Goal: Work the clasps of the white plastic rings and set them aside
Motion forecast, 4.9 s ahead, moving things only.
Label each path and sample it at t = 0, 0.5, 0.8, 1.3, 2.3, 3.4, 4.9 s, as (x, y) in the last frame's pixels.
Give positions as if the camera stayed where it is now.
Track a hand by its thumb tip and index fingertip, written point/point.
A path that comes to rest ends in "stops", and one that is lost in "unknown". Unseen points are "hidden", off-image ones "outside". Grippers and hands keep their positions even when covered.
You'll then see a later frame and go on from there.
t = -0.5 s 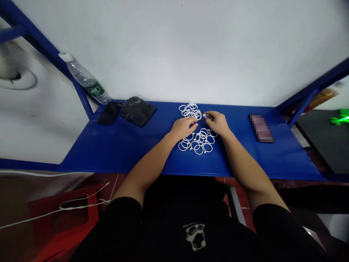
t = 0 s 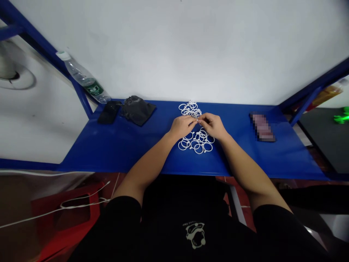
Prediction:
white plastic ring: (198, 121) (200, 131) hidden hidden hidden hidden hidden
white plastic ring: hidden hidden (200, 115) (200, 116) (198, 115) (199, 124) (198, 129)
left hand: (196, 121)/(196, 123) (192, 124)/(194, 125) (193, 126)/(195, 124) (194, 126)/(196, 122) (194, 117)/(197, 114) (196, 119)/(195, 123) (196, 120)/(196, 124)
right hand: (198, 120)/(198, 122) (198, 124)/(197, 125) (200, 122)/(196, 117) (201, 122)/(198, 113) (198, 120)/(198, 114) (198, 120)/(196, 121) (197, 120)/(196, 122)

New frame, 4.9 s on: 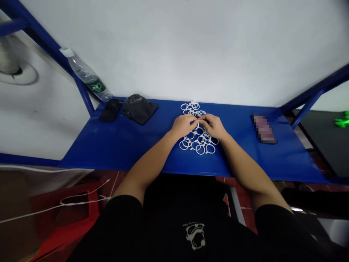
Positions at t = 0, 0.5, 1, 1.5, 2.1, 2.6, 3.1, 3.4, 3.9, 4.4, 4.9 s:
white plastic ring: hidden (203, 114) (204, 116) (206, 111) (201, 122) (202, 132) hidden hidden hidden hidden hidden
white plastic ring: hidden hidden hidden (204, 117) (205, 117) (206, 117) (205, 119) (200, 121) (200, 122) (200, 130) hidden
left hand: (198, 120)/(197, 124) (200, 129)/(199, 132) (200, 128)/(200, 126) (198, 122)/(198, 116) (199, 120)/(199, 121) (198, 129)/(199, 130) (197, 124)/(196, 127) (198, 122)/(199, 123) (198, 122)/(198, 124) (188, 120)/(190, 115) (193, 114)/(197, 114)
right hand: (199, 120)/(198, 122) (206, 120)/(202, 115) (206, 119)/(203, 119) (208, 115)/(204, 109) (201, 119)/(200, 121) (206, 118)/(204, 114) (204, 120)/(200, 119) (200, 121)/(197, 122) (201, 121)/(198, 122) (199, 125)/(197, 127) (201, 118)/(199, 112)

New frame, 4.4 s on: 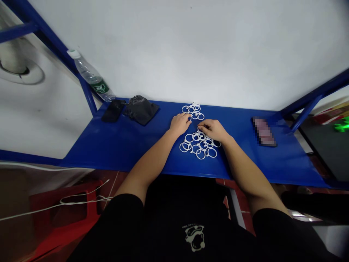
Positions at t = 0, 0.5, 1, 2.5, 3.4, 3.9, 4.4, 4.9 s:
white plastic ring: (194, 116) (197, 120) (199, 123) (201, 129) hidden hidden hidden hidden
white plastic ring: (201, 116) (201, 116) (201, 116) (199, 118) (202, 118) (198, 120) (201, 123) (202, 130)
left hand: (189, 121)/(191, 117) (194, 116)/(198, 116) (195, 118)/(198, 119) (202, 127)/(201, 127) (196, 121)/(196, 114) (197, 119)/(198, 120) (200, 122)/(199, 124) (190, 122)/(190, 120)
right hand: (199, 127)/(197, 128) (202, 120)/(200, 114) (201, 122)/(199, 120) (202, 124)/(202, 124) (201, 123)/(199, 113) (201, 123)/(197, 117) (201, 121)/(201, 123) (202, 125)/(200, 126)

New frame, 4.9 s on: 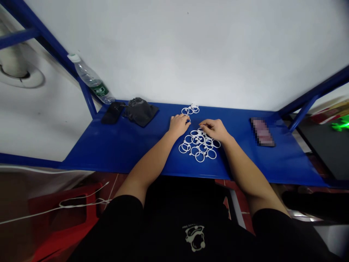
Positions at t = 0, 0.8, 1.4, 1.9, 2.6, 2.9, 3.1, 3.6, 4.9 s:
white plastic ring: (187, 116) (198, 120) (196, 125) (191, 128) hidden hidden hidden hidden hidden
white plastic ring: (185, 111) (185, 111) (185, 111) (185, 111) (194, 121) (199, 123) (198, 126) (194, 126) hidden
left hand: (189, 123)/(190, 121) (197, 123)/(198, 124) (198, 123)/(199, 123) (188, 121)/(190, 117) (196, 121)/(198, 120) (198, 122)/(199, 123) (198, 122)/(198, 124) (197, 121)/(196, 115) (197, 122)/(196, 123)
right hand: (202, 126)/(199, 127) (203, 120)/(202, 117) (199, 124)/(199, 126) (199, 128)/(198, 130) (200, 123)/(198, 121) (200, 123)/(198, 125) (200, 123)/(199, 125) (202, 123)/(200, 121) (206, 117)/(204, 115)

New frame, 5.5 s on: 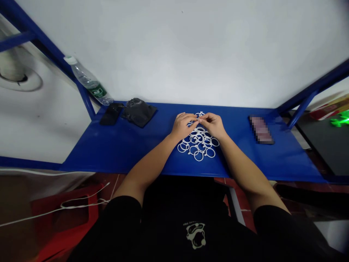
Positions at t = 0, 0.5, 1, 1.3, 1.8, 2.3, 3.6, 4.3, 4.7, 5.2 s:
white plastic ring: (198, 121) (198, 123) (198, 129) hidden hidden hidden hidden hidden hidden hidden
white plastic ring: hidden hidden (202, 120) (200, 120) (194, 119) (196, 120) (198, 122) (195, 127) hidden hidden
left hand: (197, 121)/(197, 121) (198, 124)/(198, 119) (199, 129)/(199, 128) (197, 125)/(196, 125) (192, 116)/(194, 113) (196, 120)/(196, 119) (197, 120)/(199, 117) (195, 121)/(198, 118) (193, 116)/(193, 114) (196, 120)/(197, 119)

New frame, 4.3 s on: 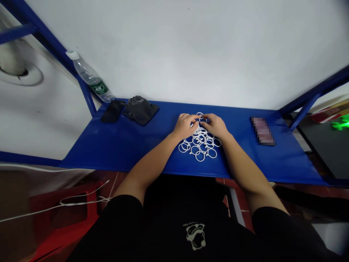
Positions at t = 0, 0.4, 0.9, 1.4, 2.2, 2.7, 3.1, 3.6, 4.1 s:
pile of white plastic rings: (199, 143) (199, 143) (199, 143) (199, 143) (199, 143) (199, 143) (199, 143) (197, 142) (190, 137)
left hand: (197, 121)/(200, 118) (195, 116)/(195, 114) (198, 119)/(199, 119) (200, 121)/(200, 122) (197, 120)/(195, 123) (202, 129)/(202, 122) (200, 126)/(199, 124) (203, 128)/(203, 123) (194, 120)/(195, 124)
right hand: (201, 122)/(200, 117) (203, 120)/(200, 114) (199, 121)/(198, 118) (199, 120)/(200, 121) (202, 123)/(199, 121) (203, 118)/(201, 118) (208, 119)/(206, 120) (199, 158)/(205, 131) (187, 144)/(193, 128)

